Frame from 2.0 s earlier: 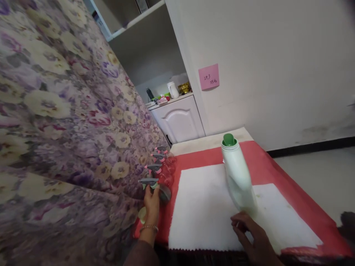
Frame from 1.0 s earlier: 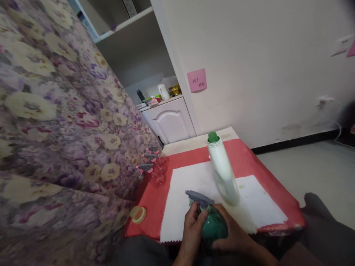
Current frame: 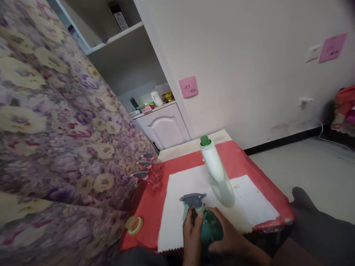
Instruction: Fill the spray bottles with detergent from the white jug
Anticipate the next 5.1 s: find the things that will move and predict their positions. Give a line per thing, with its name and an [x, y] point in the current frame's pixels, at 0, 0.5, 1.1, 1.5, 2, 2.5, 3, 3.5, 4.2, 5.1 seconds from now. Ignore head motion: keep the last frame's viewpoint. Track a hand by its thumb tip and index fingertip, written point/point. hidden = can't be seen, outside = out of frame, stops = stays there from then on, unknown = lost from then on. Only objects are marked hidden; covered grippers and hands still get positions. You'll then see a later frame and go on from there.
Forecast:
green translucent spray bottle: [210, 229] [211, 228] [209, 226] [208, 237] [202, 228] [200, 226] [201, 226] [201, 224] [200, 225] hidden
grey and green spray head with tube: [194, 199] [194, 198] [193, 197] [188, 196] [176, 194] [173, 195] [172, 196] [173, 194] [134, 179] [165, 204]
left hand: [202, 211]/[200, 203] [202, 207]/[202, 201] [199, 204]/[198, 201] [193, 202]/[195, 199] [184, 200]/[186, 197] [179, 200]/[183, 197] [180, 202]/[184, 197] [178, 199]/[180, 194] [138, 184]/[139, 181] [161, 211]/[165, 208]
right hand: [211, 255]/[204, 209] [208, 250]/[205, 208] [209, 247]/[206, 209] [219, 234]/[200, 219] [214, 246]/[202, 217] [215, 239]/[203, 216] [217, 235]/[203, 214] [216, 238]/[203, 213] [216, 233]/[205, 216] unknown

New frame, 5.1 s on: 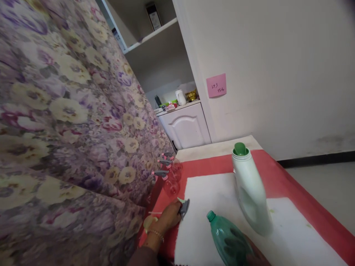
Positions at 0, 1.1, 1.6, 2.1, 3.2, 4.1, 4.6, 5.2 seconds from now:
white detergent jug with green spout: [251, 190] [251, 190] [245, 187] [246, 183] [273, 229] [264, 215] stops
left hand: [179, 214]/[183, 212] [215, 218]/[206, 195] [216, 215]/[211, 192] [217, 216]/[211, 192] [215, 212]/[210, 190] [216, 213]/[210, 192] [214, 205]/[212, 190] [212, 199]/[213, 192]

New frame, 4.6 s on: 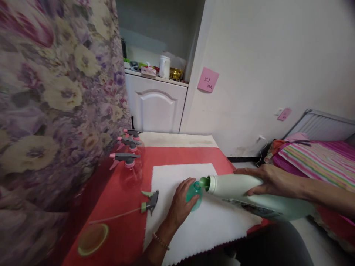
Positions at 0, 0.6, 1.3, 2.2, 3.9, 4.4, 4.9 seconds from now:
left hand: [197, 196]/[196, 180] [199, 189]/[201, 182] stops

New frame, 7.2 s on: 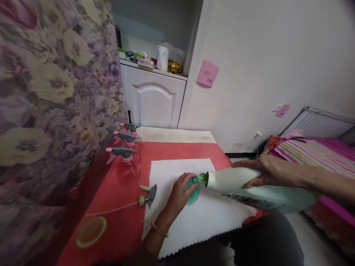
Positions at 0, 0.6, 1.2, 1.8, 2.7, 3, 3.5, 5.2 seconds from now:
left hand: [197, 184]/[198, 178] [197, 184]/[198, 178] [197, 184]/[199, 178] [197, 184]/[198, 178] [197, 184]/[199, 178] [197, 184]/[199, 178] [196, 184]/[199, 178] [189, 179]/[195, 175]

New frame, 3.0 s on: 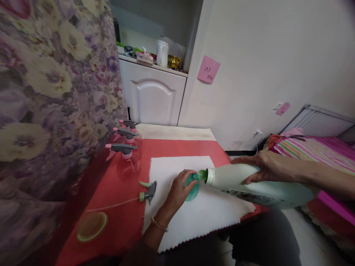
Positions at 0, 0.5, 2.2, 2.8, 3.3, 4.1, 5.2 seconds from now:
grey and green spray head with tube: [149, 192] [149, 192] [149, 192] [149, 192] [149, 192] [154, 184] [166, 177]
white detergent jug with green spout: [259, 185] [259, 185] hidden [212, 146] [206, 149] [209, 145] [209, 145]
left hand: [196, 181]/[198, 175] [196, 181]/[198, 175] [188, 176]/[195, 172] [188, 177]/[193, 171] [188, 177]/[192, 172] [154, 183]/[156, 187] [162, 185]/[162, 181]

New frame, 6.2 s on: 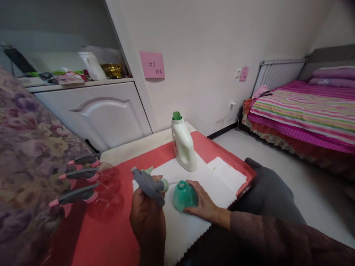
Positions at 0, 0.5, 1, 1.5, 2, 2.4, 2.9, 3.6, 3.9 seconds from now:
grey and green spray head with tube: [150, 186] [177, 179] [180, 178] stops
left hand: [162, 188]/[154, 180] [180, 185]/[178, 180] [183, 185]/[180, 179] [184, 186]/[181, 177] [185, 186]/[181, 177] [184, 186]/[181, 177] [184, 184]/[177, 176] [182, 185]/[178, 177] [183, 185]/[180, 177]
right hand: [184, 213]/[187, 182] [185, 213]/[187, 181] [229, 174]/[224, 172] [238, 172]/[237, 172] [239, 171]/[237, 171] [236, 172]/[232, 165] [228, 157]/[227, 162] [225, 160]/[226, 166] [235, 155]/[233, 156]

